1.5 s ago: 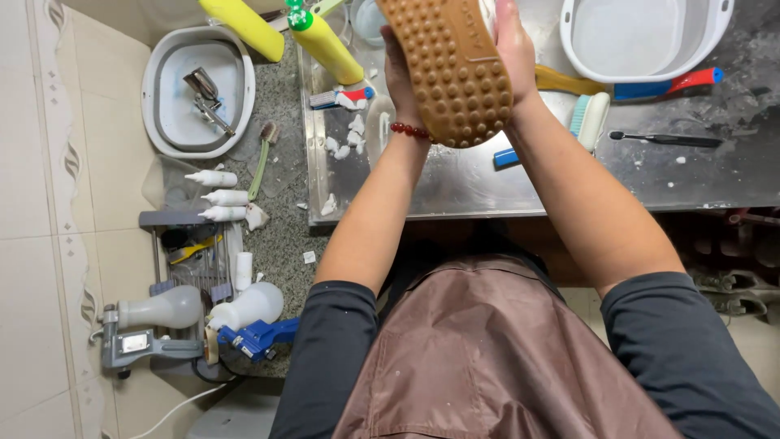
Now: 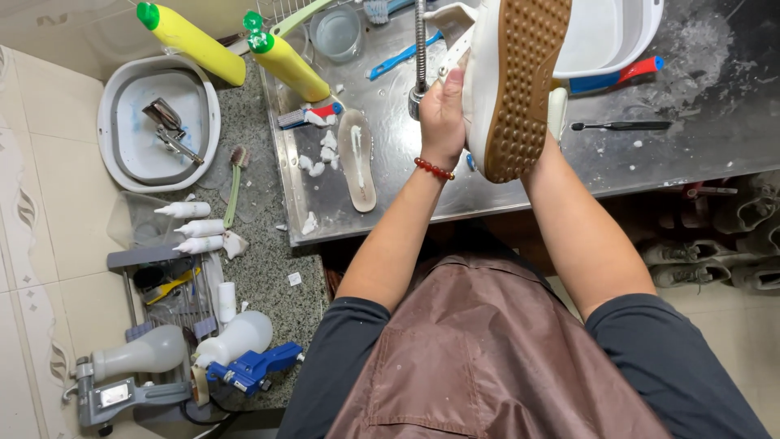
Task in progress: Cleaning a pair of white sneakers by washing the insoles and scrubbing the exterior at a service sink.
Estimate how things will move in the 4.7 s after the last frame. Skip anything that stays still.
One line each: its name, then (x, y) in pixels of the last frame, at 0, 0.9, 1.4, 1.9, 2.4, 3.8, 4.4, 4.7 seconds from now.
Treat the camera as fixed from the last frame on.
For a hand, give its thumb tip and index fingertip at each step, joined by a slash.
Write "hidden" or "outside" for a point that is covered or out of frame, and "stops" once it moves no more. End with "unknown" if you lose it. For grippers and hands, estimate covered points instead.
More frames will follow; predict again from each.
white sneaker with brown studded sole: (512, 76) (489, 127) (484, 101) (471, 80) (457, 28) (392, 38) (364, 43) (410, 31)
left hand: (449, 73)/(476, 72) (441, 89)/(457, 100) (490, 130)/(452, 67) (481, 118)/(425, 28) (471, 72)/outside outside/(298, 3) (380, 4)/(294, 4) (429, 55)/outside
right hand: (511, 68)/(476, 81) (493, 103)/(472, 102) (512, 101)/(493, 91) (491, 107)/(506, 53) (460, 46)/(453, 39) (468, 19)/(406, 2) (409, 42)/(370, 50) (382, 119)/(385, 136)

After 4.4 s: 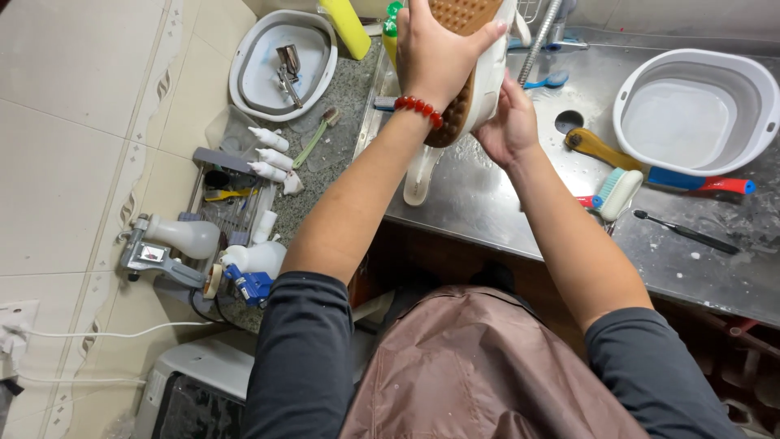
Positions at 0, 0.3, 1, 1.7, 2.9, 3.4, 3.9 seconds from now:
white sneaker with brown studded sole: (469, 55) (511, 60) (538, 45) (474, 175) (439, 173) (532, 164) (278, 315)
left hand: (497, 27)/(427, 0) (515, 85)/outside (503, 114)/outside (456, 208)/(440, 125) (424, 204)/(386, 140) (421, 223)/(432, 198) (339, 338)/(264, 318)
right hand: (508, 70)/(473, 64) (454, 126)/(450, 143) (526, 132)/(524, 139) (505, 196)/(525, 140) (571, 212)/(557, 181) (544, 242)/(543, 185) (356, 347)/(324, 304)

